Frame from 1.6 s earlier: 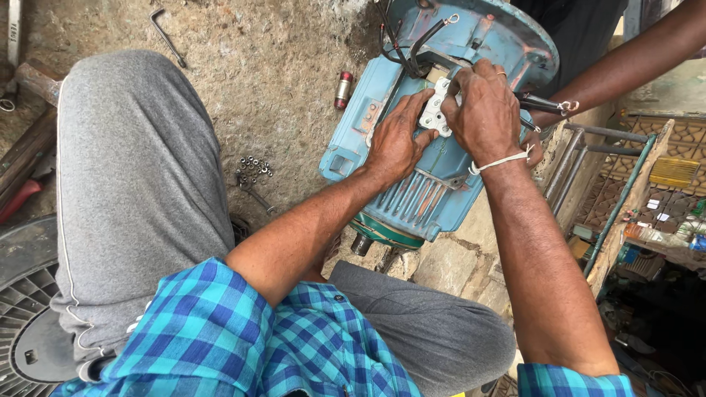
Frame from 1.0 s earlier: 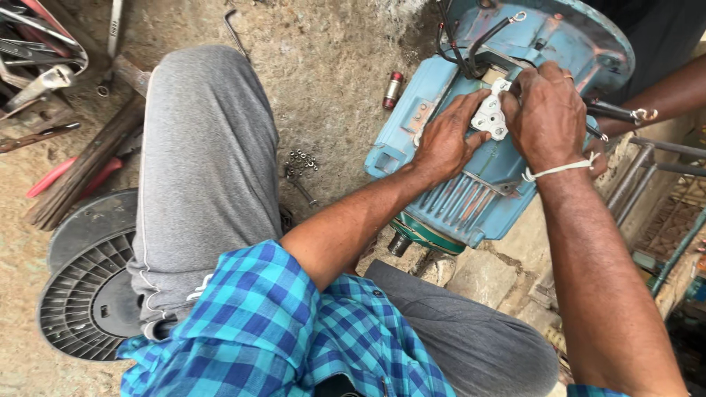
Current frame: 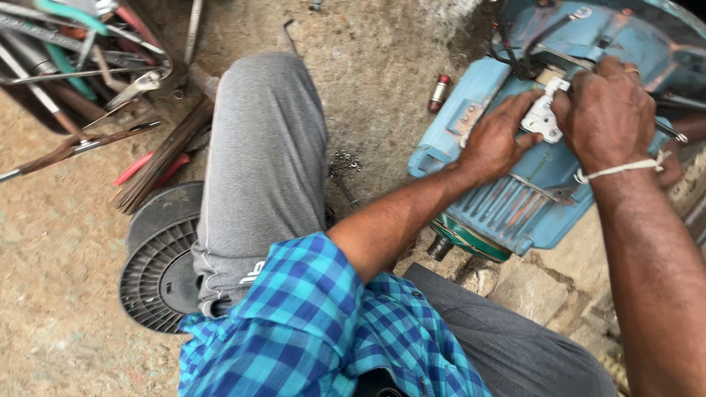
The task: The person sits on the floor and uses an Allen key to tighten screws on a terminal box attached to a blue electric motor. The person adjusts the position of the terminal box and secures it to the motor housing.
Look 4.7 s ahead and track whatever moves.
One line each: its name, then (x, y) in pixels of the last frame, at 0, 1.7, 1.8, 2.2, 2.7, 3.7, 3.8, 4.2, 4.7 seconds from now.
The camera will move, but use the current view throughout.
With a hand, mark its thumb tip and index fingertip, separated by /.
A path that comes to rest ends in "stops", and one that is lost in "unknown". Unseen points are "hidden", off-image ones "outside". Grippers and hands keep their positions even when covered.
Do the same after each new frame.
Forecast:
small Allen key: hidden hidden hidden hidden hidden (595, 52) (595, 52) (590, 136) (526, 158)
small socket screw: hidden hidden hidden hidden hidden hidden hidden (498, 149) (482, 139)
left hand: (544, 138)/(545, 88) (321, 160)/(315, 157) (326, 157)/(323, 153) (333, 158)/(328, 150) (357, 140)/(357, 136) (562, 66)/(554, 70) (543, 90)/(536, 89) (496, 147)/(505, 119) (479, 148)/(486, 133)

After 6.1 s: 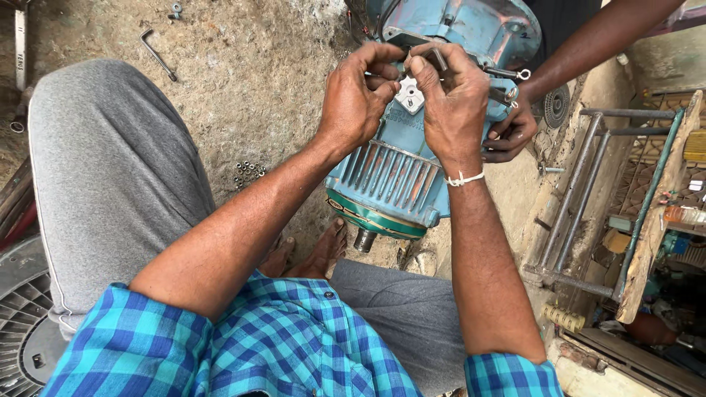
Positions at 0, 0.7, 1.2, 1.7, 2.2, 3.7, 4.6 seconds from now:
white terminal block: (411, 93) (420, 84) (428, 80) (428, 82) (425, 83) (426, 70) (421, 77)
small Allen key: (435, 58) (453, 54) (439, 55) (421, 68) (417, 65) (428, 75) hidden
small socket screw: (402, 75) (427, 75) (428, 68) (424, 78) stops
left hand: (398, 83)/(399, 55) (417, 119)/(397, 79) (439, 122)/(403, 78) (437, 118)/(404, 76) (434, 122)/(402, 78) (425, 81)/(424, 65) (404, 90)/(425, 81)
right hand: (411, 60)/(414, 54) (434, 57)/(438, 54) (427, 70)/(430, 63) (415, 84)/(416, 71) (420, 87)/(425, 70) (420, 96)/(428, 76) (416, 105)/(425, 90)

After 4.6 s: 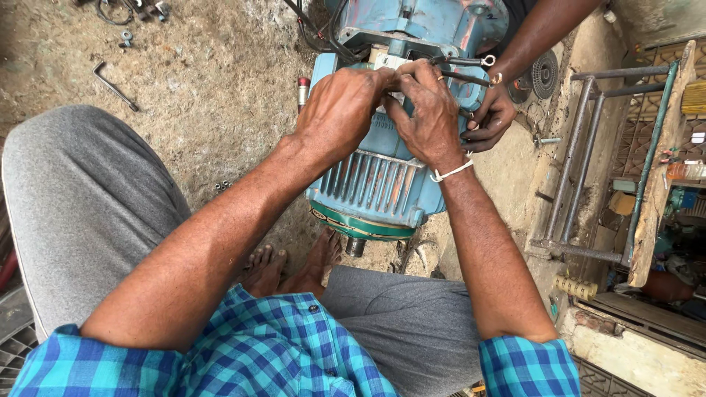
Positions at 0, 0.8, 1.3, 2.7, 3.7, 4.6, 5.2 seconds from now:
white terminal block: (388, 73) (391, 80) (386, 88) (385, 88) (388, 88) (379, 87) (381, 87)
left hand: (370, 90)/(390, 78) (392, 95)/(399, 84) (351, 89)/(373, 81) (356, 83)/(371, 78) (373, 86)/(383, 71) (365, 77)/(383, 89) (366, 94)/(371, 68)
right hand: (386, 103)/(393, 87) (386, 121)/(395, 75) (378, 120)/(405, 60) (370, 120)/(404, 58) (369, 118)/(404, 53) (365, 120)/(396, 59) (369, 119)/(389, 62)

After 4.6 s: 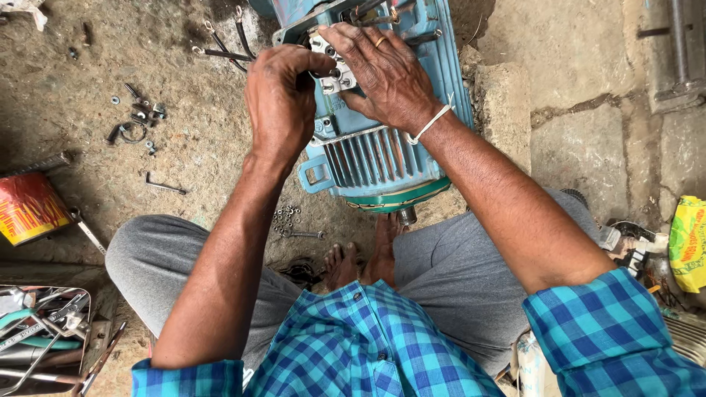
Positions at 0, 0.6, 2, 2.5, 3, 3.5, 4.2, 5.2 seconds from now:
small Allen key: (323, 74) (319, 70) hidden hidden hidden hidden (314, 70) (346, 76)
left hand: (307, 66)/(328, 67) (322, 79)/(312, 53) (323, 73)/(333, 70) (326, 89)/(332, 77) (322, 87)/(323, 63) (330, 83)/(333, 67) (334, 72)/(320, 86) (347, 77)/(342, 70)
right hand: (343, 97)/(325, 30) (344, 96)/(321, 38) (346, 92)/(330, 34) (344, 92)/(333, 15) (348, 90)/(334, 13) (345, 90)/(334, 14) stops

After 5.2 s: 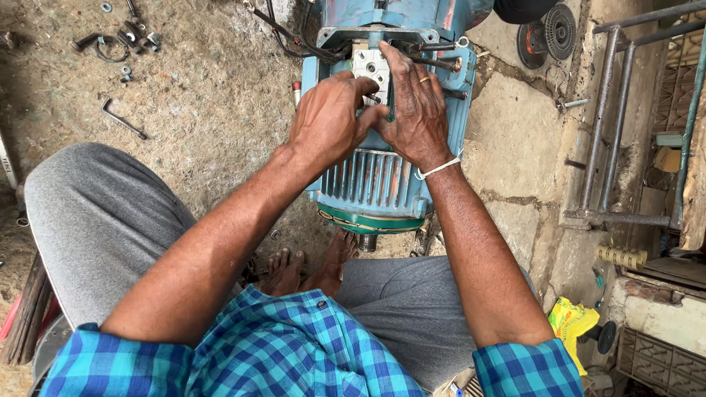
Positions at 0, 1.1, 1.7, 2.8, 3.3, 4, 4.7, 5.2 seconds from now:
small Allen key: (373, 98) (355, 88) (362, 93) hidden hidden hidden hidden (366, 74)
left hand: (375, 99)/(371, 91) (373, 82)/(374, 83) (363, 93)/(357, 98) (349, 87)/(362, 86) (361, 102)/(372, 87) (356, 84)/(369, 75) (355, 87)/(364, 72) (362, 76)/(351, 70)
right hand: (365, 113)/(387, 46) (361, 111)/(385, 46) (363, 113)/(384, 48) (365, 109)/(385, 45) (368, 109)/(385, 47) (365, 98)/(371, 83) (363, 94)/(370, 78) (362, 90)/(368, 74)

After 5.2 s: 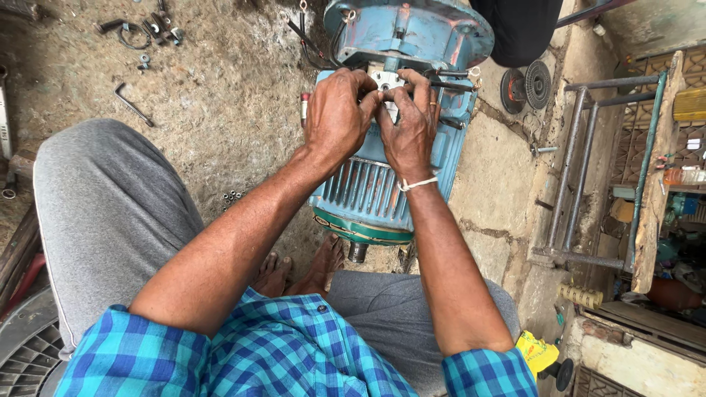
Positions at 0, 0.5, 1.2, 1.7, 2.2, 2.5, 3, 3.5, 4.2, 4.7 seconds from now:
small Allen key: (382, 94) (443, 45) (376, 55) (376, 69) (377, 56) (382, 61) (371, 71) (375, 61) hidden hidden
left hand: (380, 94)/(370, 88) (395, 130)/(357, 76) (401, 122)/(363, 82) (401, 117)/(360, 81) (400, 123)/(363, 87) (400, 121)/(363, 85) (399, 121)/(357, 75) (381, 67)/(371, 57) (380, 87)/(385, 67) (397, 85)/(390, 84)
right hand: (376, 108)/(383, 94) (429, 38)/(432, 23) (382, 59)/(382, 50) (380, 75)/(374, 64) (375, 75)/(386, 65) (373, 81)/(379, 73) (365, 81)/(390, 70) (376, 81)/(390, 68) (381, 85)/(389, 75) (384, 82)/(390, 74)

